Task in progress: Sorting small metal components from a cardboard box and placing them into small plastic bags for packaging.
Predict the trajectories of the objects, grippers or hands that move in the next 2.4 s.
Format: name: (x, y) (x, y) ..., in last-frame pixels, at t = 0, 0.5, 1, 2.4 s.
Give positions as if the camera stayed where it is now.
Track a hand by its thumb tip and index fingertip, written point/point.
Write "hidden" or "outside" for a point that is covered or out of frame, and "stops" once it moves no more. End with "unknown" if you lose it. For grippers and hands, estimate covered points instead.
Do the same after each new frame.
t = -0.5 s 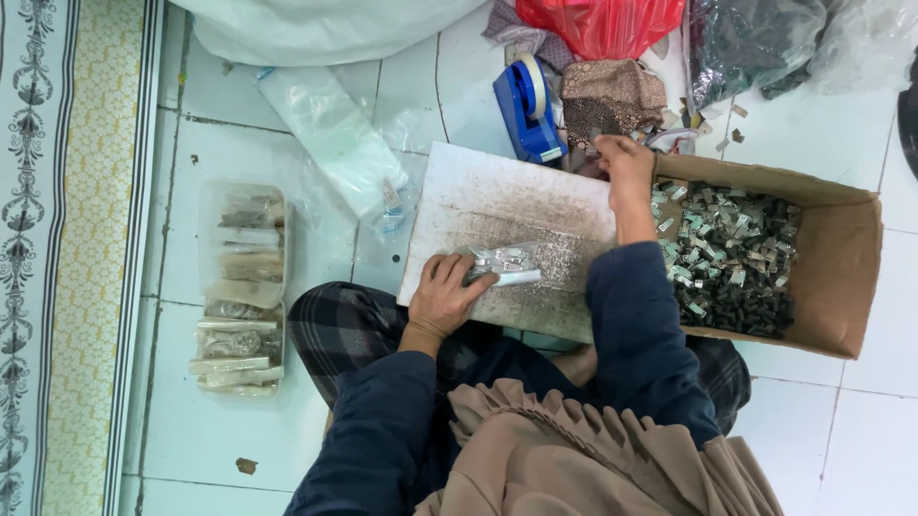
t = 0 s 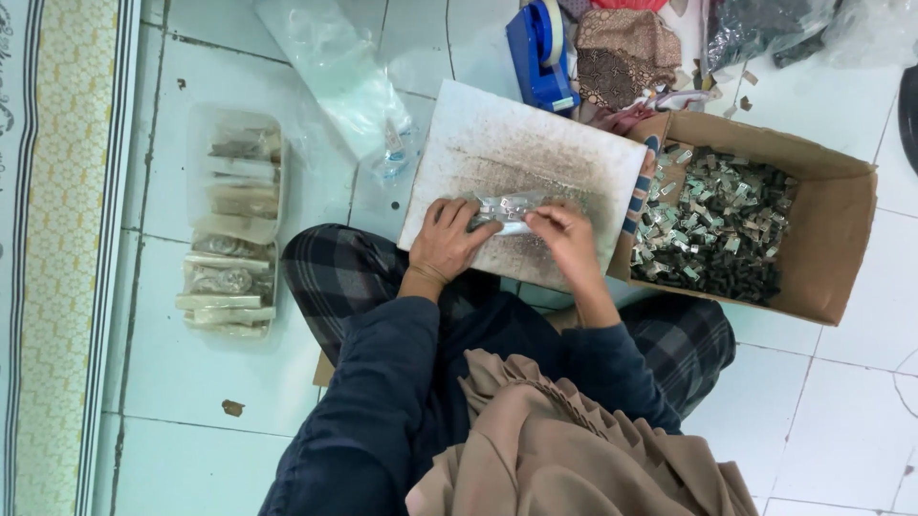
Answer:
left hand: (490, 230)/(495, 224) (492, 234)/(492, 228) (485, 229)/(492, 224) (259, 210)/(248, 185)
right hand: (526, 216)/(529, 211) (510, 224)/(523, 215) (519, 200)/(541, 185) (325, 201)/(321, 184)

